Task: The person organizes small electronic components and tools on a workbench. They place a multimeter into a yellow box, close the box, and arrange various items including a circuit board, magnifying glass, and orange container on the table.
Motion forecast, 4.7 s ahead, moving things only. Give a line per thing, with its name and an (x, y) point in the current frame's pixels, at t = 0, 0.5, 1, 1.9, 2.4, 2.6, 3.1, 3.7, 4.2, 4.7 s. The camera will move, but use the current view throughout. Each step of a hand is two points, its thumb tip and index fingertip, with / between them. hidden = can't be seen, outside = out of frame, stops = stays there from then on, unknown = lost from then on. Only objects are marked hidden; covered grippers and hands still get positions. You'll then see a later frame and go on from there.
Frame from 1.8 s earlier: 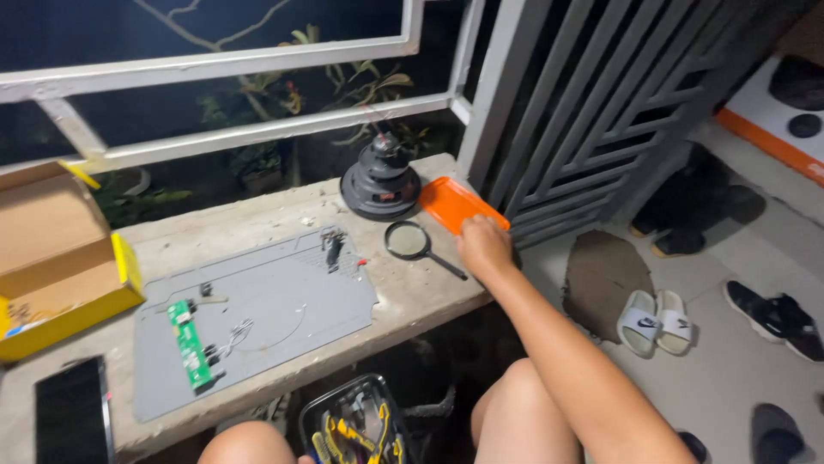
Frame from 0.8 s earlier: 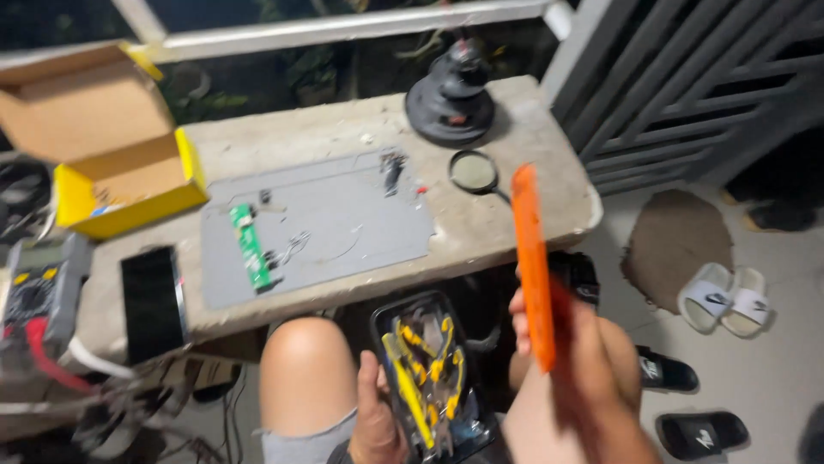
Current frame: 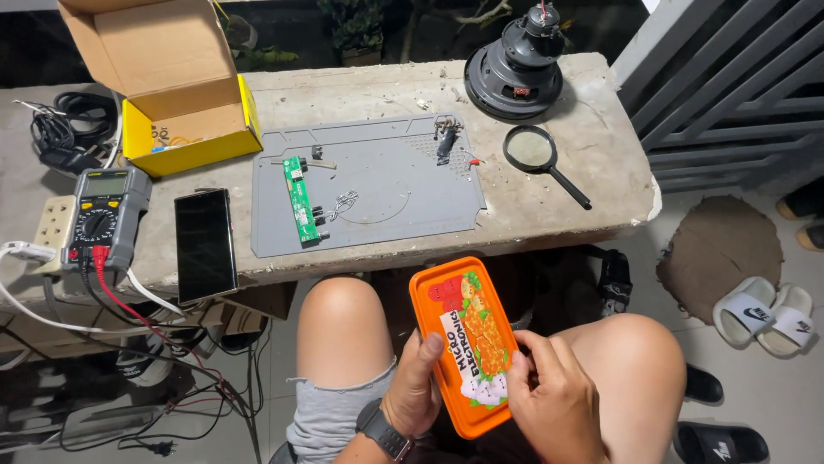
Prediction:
orange container lid with label: (469, 344) (461, 314) (465, 220) (446, 206) (497, 130) (496, 149) (458, 201) (453, 207) (461, 209) (469, 203)
black plastic container of hand tools: (460, 352) (461, 325) (472, 232) (446, 220) (468, 209) (468, 209) (468, 209) (452, 217) (465, 214) (475, 208)
left hand: (439, 336)/(466, 312) (441, 305)/(455, 283) (397, 216)/(373, 205) (350, 183)/(356, 170) (392, 196)/(406, 178) (415, 205)/(420, 194) (365, 170)/(374, 156) (389, 205)/(384, 185) (437, 175)/(437, 155) (448, 165)/(444, 172)
right hand: (524, 358)/(519, 337) (520, 317)/(505, 286) (495, 177)/(478, 179) (469, 262)/(461, 189) (509, 178)/(505, 123) (509, 199)/(506, 141) (478, 255)/(475, 180) (474, 262)/(460, 187) (477, 207)/(469, 162) (501, 173)/(478, 157)

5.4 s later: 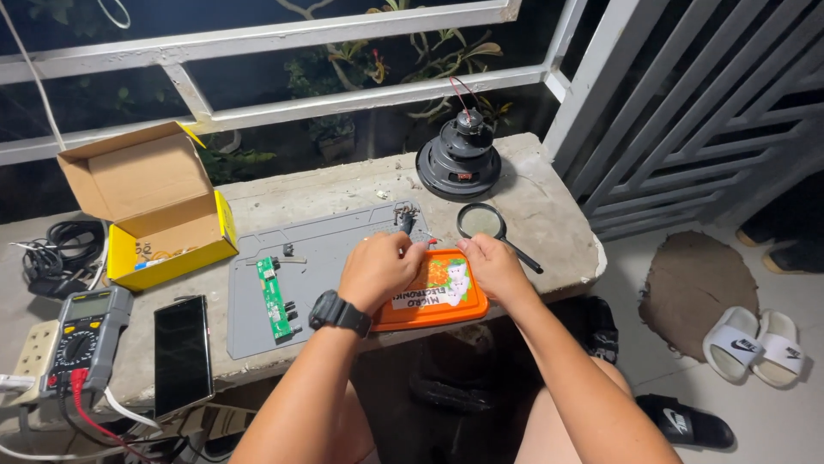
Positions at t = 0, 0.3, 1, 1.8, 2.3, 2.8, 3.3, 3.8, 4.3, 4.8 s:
orange container lid with label: (429, 289) (430, 290) (432, 291) (420, 291) (421, 289) (421, 290) (427, 307) (440, 418) (442, 439) (458, 424)
black plastic container of hand tools: (429, 300) (431, 302) (432, 304) (418, 305) (421, 303) (421, 301) (428, 318) (436, 398) (438, 421) (455, 407)
left hand: (423, 248)/(410, 259) (432, 249)/(409, 261) (433, 251)/(409, 260) (365, 313)/(357, 345) (355, 267)/(345, 282) (357, 257)/(364, 273) (363, 272)/(371, 280) (388, 391)/(399, 386) (397, 405)/(405, 404) (394, 375)/(422, 372)
right hand: (462, 244)/(466, 263) (466, 260)/(478, 281) (465, 294)/(474, 330) (480, 297)/(466, 317) (473, 247)/(477, 257) (467, 246)/(468, 267) (485, 259)/(483, 278) (477, 378)/(463, 372) (457, 396)/(452, 391) (483, 378)/(477, 375)

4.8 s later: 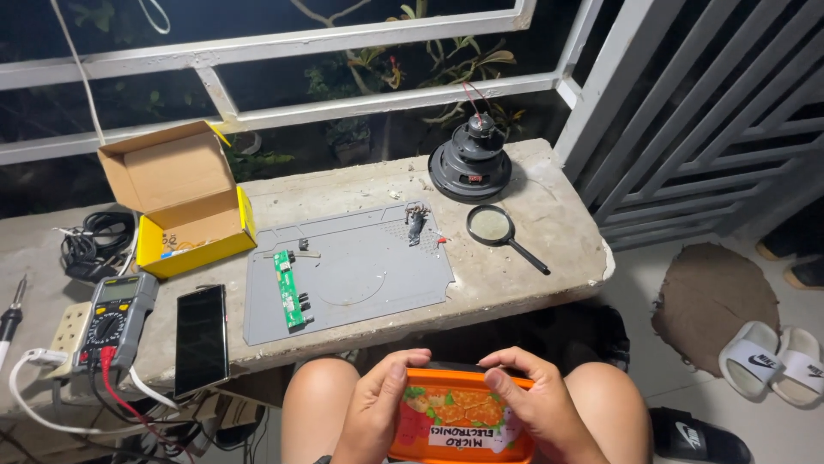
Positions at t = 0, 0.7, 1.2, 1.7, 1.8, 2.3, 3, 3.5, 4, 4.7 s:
orange container lid with label: (460, 415) (476, 382) (579, 226) (562, 204) stops
black plastic container of hand tools: (457, 398) (475, 391) (572, 239) (556, 217) stops
left hand: (399, 364)/(426, 363) (410, 313)/(438, 318) (430, 302)/(435, 303) (424, 233)/(410, 230) (422, 233)/(414, 237) (416, 240)/(413, 247) (392, 253)/(395, 241) (402, 253)/(404, 240) (414, 236)/(399, 217) (407, 217)/(422, 212)
right hand: (484, 371)/(480, 369) (527, 372)/(509, 340) (623, 241)/(618, 243) (585, 212)/(599, 220) (587, 216)/(599, 224) (599, 223)/(619, 214) (441, 223)/(413, 209) (421, 212)/(416, 207) (422, 223)/(420, 210) (501, 197)/(495, 192)

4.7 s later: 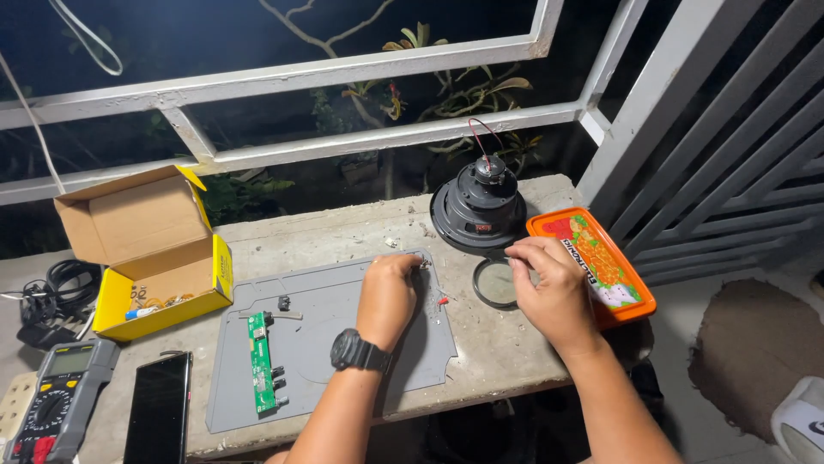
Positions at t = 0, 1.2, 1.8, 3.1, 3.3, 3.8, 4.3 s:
small black plastic strip: hidden (473, 261) hidden hidden hidden (455, 264) (455, 264)
left hand: (405, 269)/(423, 263) (412, 271)/(417, 261) (420, 364)/(425, 351) (419, 362)/(424, 353) (418, 361)/(423, 351) (416, 362)/(425, 349) (384, 363)/(389, 333)
right hand: (515, 257)/(507, 252) (493, 260)/(482, 250) (439, 306)/(434, 287) (438, 288)/(435, 281) (463, 268)/(447, 257) (457, 282)/(433, 268) (395, 313)/(378, 305)

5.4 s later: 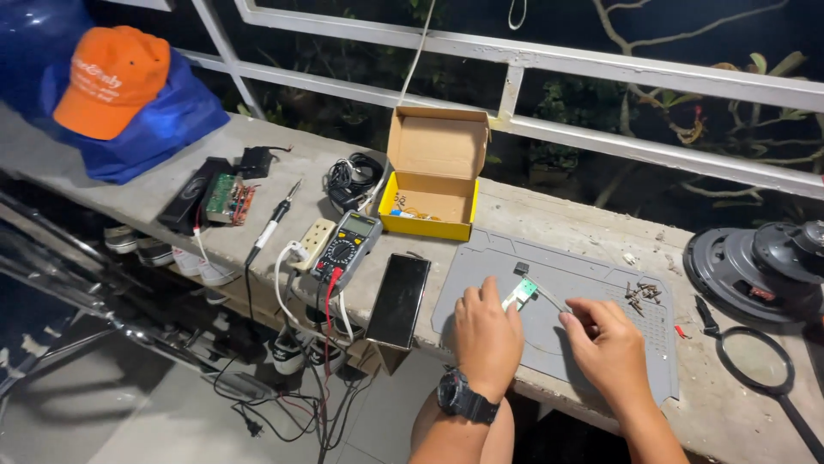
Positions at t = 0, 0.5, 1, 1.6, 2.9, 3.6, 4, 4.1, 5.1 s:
long green circuit board: (514, 299) (479, 279) (234, 193) (251, 208) (253, 220) stops
gray digital multimeter with leads: (345, 250) (345, 250) (345, 250) (345, 250) (345, 250) (345, 250) (349, 245) (352, 242) (516, 457)
left hand: (513, 308)/(496, 283) (477, 290)/(475, 265) (237, 205)/(231, 189) (247, 216)/(243, 206) (431, 370)/(457, 340) (498, 395)/(477, 416) (355, 269)/(323, 238) (360, 267)/(327, 234) outside/(492, 419)
right hand: (565, 317)/(565, 306) (576, 315)/(572, 308) (580, 307)/(579, 303) (577, 306)/(577, 304) (585, 312)/(580, 308) (592, 310)/(594, 308) (587, 307)/(610, 286) (594, 307)/(615, 289) (527, 434)/(511, 403)

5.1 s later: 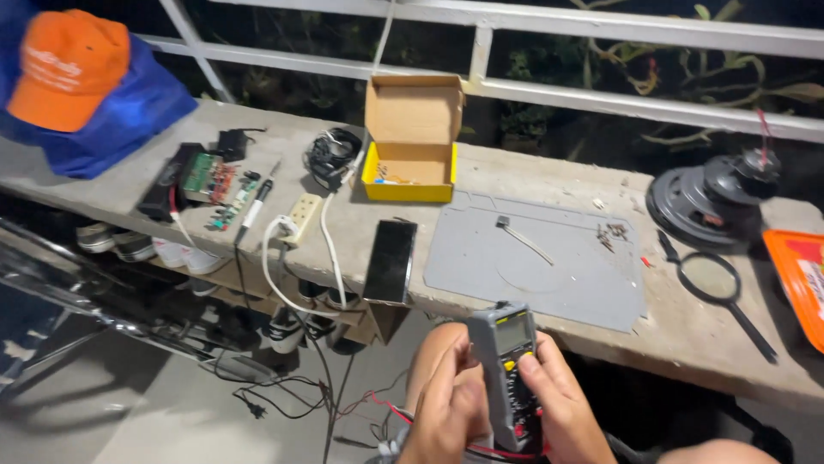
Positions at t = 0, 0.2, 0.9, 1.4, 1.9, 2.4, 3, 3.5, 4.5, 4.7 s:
gray digital multimeter with leads: (510, 376) (512, 389) (517, 393) (526, 398) (527, 397) (512, 389) (590, 401) (650, 416) (537, 336) (523, 336)
left hand: (482, 377)/(487, 344) (489, 350)/(530, 349) (493, 346)/(551, 376) (512, 356)/(547, 370) (520, 357)/(552, 372) (507, 373)/(540, 378) (589, 430)/(593, 364) (681, 439)/(723, 419) (570, 343)/(549, 310) (552, 338)/(544, 338)
right hand: (518, 356)/(501, 334) (544, 381)/(526, 347) (558, 410)/(550, 396) (540, 418)/(538, 393) (537, 413)/(546, 406) (531, 406)/(540, 419) (545, 450)/(535, 446) outside (547, 393)/(540, 393) (529, 411)/(533, 399)

